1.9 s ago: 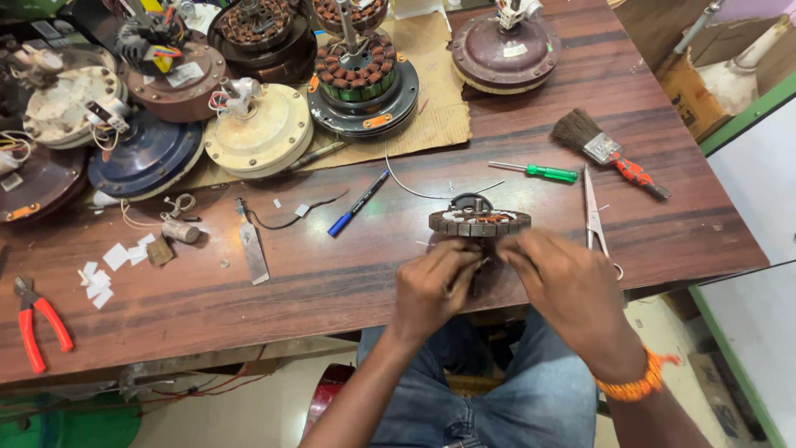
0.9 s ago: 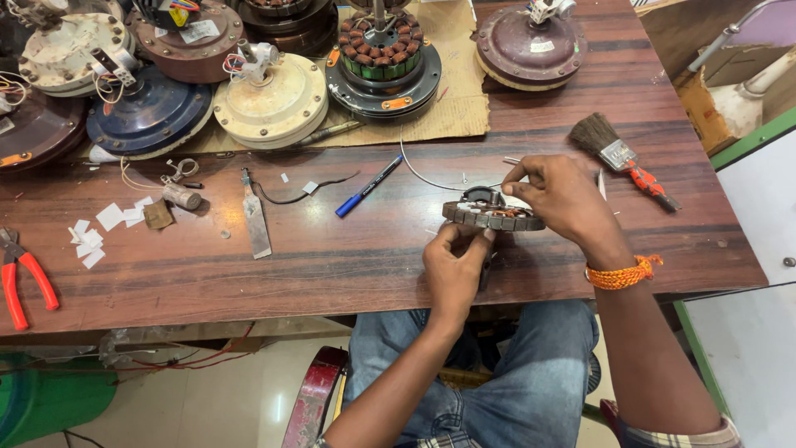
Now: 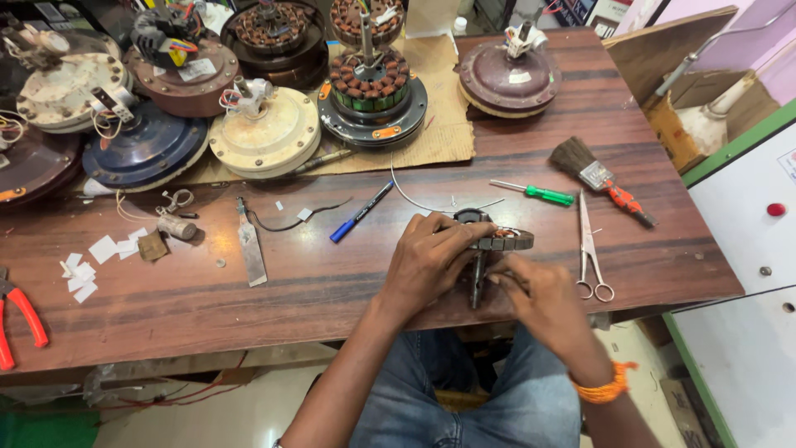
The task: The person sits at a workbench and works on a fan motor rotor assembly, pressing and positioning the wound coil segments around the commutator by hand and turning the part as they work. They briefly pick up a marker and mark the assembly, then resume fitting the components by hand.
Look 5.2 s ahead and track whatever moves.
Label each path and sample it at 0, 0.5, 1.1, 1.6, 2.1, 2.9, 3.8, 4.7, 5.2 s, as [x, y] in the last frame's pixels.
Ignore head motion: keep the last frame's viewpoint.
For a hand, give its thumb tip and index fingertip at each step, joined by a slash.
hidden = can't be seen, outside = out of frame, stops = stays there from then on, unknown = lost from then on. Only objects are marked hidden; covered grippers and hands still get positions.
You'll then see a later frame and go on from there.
thin brown wire-winding stick: [504, 274] [526, 302] [512, 237] hidden hidden [510, 288] hidden hidden hidden
left hand: [476, 256]/[491, 224] [469, 287]/[485, 267] [482, 263]/[481, 263] [479, 260]/[481, 262] [487, 263]/[481, 257] [496, 305]/[503, 264] [480, 264]/[472, 258] [485, 260]/[488, 237] [480, 254]/[492, 222]
right hand: [497, 279]/[499, 269] [505, 300]/[505, 288] [494, 239]/[498, 229] [489, 221]/[492, 217] [543, 229]/[546, 233] [498, 281]/[499, 268] [495, 208]/[499, 201] [526, 199]/[527, 198] [527, 262]/[523, 254]

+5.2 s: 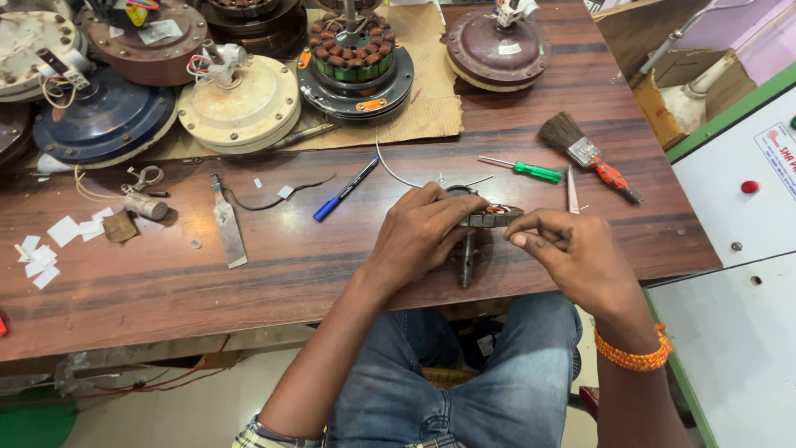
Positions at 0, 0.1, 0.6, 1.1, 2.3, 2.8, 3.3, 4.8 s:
thin brown wire-winding stick: hidden hidden [505, 281] hidden hidden [493, 267] [529, 283] hidden
left hand: [467, 233]/[479, 200] [466, 233]/[481, 200] [464, 280]/[477, 249] [469, 245]/[462, 245] [475, 239]/[483, 204] [472, 240]/[487, 202] [463, 269]/[474, 252] [474, 238]/[487, 207]
right hand: [514, 241]/[510, 232] [507, 251]/[503, 241] [486, 273]/[484, 261] [479, 202]/[492, 198] [519, 230]/[517, 229] [483, 265]/[486, 259] [507, 280]/[506, 267] [540, 200]/[540, 204]

